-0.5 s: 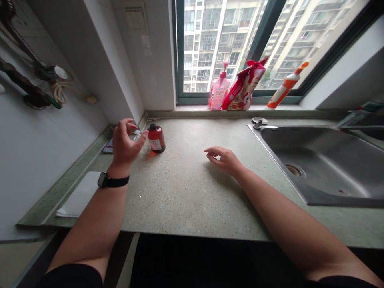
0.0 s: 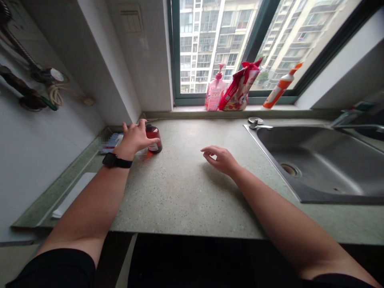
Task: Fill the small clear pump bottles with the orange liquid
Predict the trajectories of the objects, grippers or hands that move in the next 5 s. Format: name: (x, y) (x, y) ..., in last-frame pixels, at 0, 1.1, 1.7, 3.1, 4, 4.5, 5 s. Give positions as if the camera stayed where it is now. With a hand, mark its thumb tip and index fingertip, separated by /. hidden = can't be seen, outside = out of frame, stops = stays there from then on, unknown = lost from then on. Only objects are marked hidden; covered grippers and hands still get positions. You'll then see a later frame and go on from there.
orange liquid bottle: (154, 139) (206, 140) stops
black bottle cap: (149, 127) (207, 127) stops
small clear square bottle: hidden hidden hidden (157, 143) (189, 163) stops
white pump head with tube: hidden hidden hidden (153, 140) (185, 160) stops
left hand: (159, 140)/(148, 123) (215, 139)/(203, 121) (174, 126)/(165, 117) (157, 142)/(148, 132) (186, 168)/(186, 154) (184, 166)/(188, 159) (188, 165)/(185, 160)
right hand: (205, 155)/(200, 154) (212, 146)/(211, 141) (213, 148)/(214, 149) (198, 162)/(202, 165) (186, 172)/(188, 155) stops

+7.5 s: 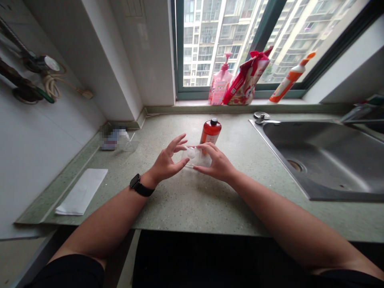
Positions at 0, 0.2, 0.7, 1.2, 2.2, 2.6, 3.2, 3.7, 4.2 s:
white pump head with tube: (190, 152) (190, 152) (188, 153) (186, 152) (178, 143) (176, 141) (176, 141) (175, 141) (156, 135)
left hand: (189, 162)/(186, 134) (188, 160)/(183, 133) (191, 162)/(187, 137) (190, 157)/(186, 150) (178, 146)/(173, 135) (175, 144)/(170, 133) (175, 142)/(170, 133) (174, 141)/(169, 132) (158, 136)/(151, 126)

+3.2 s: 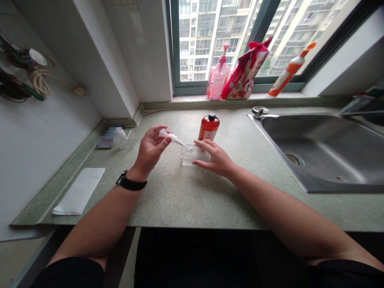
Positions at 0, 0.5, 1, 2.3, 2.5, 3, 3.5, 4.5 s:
orange liquid bottle: (209, 129) (209, 129) (209, 129) (209, 129) (209, 129) (209, 129) (209, 131) (208, 143)
black bottle cap: (212, 116) (212, 116) (212, 116) (212, 116) (212, 116) (212, 116) (212, 117) (212, 129)
white pump head with tube: (171, 137) (170, 137) (152, 131) (155, 138) stops
left hand: (172, 139)/(167, 129) (171, 138)/(166, 129) (155, 133)/(148, 123) (153, 142)/(156, 135) (154, 142)/(156, 134) (170, 142)/(168, 131) (187, 160)/(185, 139) (212, 150)/(203, 127)
right hand: (192, 162)/(191, 142) (193, 162)/(192, 142) (193, 161)/(192, 142) (191, 162)/(190, 143) (191, 163)/(190, 142) (215, 133)/(223, 122) (205, 135)/(210, 123) (219, 129)/(217, 127)

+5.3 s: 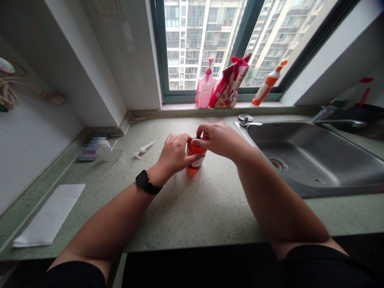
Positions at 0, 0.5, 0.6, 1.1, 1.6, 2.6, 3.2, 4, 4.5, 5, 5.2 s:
right hand: (193, 141)/(198, 140) (196, 142)/(197, 142) (197, 141)/(195, 142) (196, 142)/(202, 140) (197, 142)/(196, 140) (196, 144)/(194, 140) (200, 142)/(194, 138) (196, 142)/(196, 134) (197, 140)/(192, 134) (196, 141)/(197, 134) (198, 140)/(198, 139)

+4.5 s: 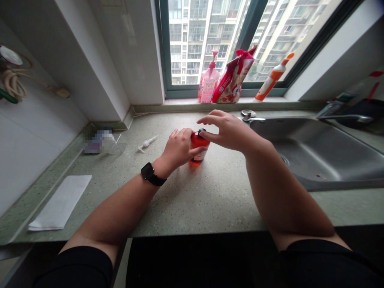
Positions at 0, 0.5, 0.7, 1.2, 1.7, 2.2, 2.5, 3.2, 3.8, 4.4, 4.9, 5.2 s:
black bottle cap: (202, 132) (203, 131) (203, 132) (202, 131) (202, 129) (208, 133) (211, 135) (216, 139) (210, 143) stops
left hand: (204, 148)/(195, 140) (204, 148)/(196, 140) (205, 148)/(196, 140) (205, 149)/(196, 139) (204, 148)/(197, 139) (205, 149)/(196, 139) (205, 148)/(195, 139) (204, 149)/(195, 138) (204, 149)/(195, 138) (203, 149)/(195, 138) (201, 139)/(190, 127) (164, 112)/(161, 112)
right hand: (201, 134)/(196, 127) (199, 134)/(200, 127) (201, 134)/(201, 133) (202, 134)/(196, 132) (206, 131)/(193, 130) (212, 113)/(212, 117) (215, 112)/(217, 116) (212, 143)/(217, 138) (206, 147)/(205, 143) (206, 142)/(207, 138) (219, 129)/(210, 126) (214, 133)/(205, 130)

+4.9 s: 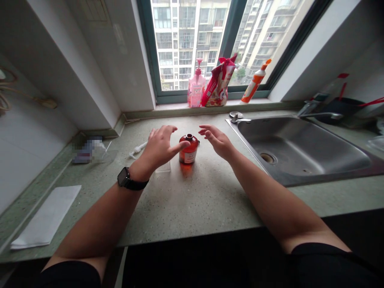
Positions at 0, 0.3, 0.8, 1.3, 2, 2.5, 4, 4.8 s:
small clear square bottle: (163, 166) (163, 166) (163, 166) (158, 158) (159, 158) (157, 157) (162, 160) (160, 159)
left hand: (188, 142)/(178, 132) (148, 119)/(148, 119) (160, 170)/(158, 151) (164, 169)/(157, 146) (166, 171)/(161, 149) (166, 170)/(159, 147) (172, 171)/(165, 146) (172, 169)/(163, 147)
right hand: (204, 132)/(198, 129) (200, 136)/(193, 133) (189, 152)/(187, 138) (187, 158)/(187, 138) (185, 159)/(188, 138) (183, 159)/(188, 139) (187, 166)/(182, 144) (190, 164)/(188, 143)

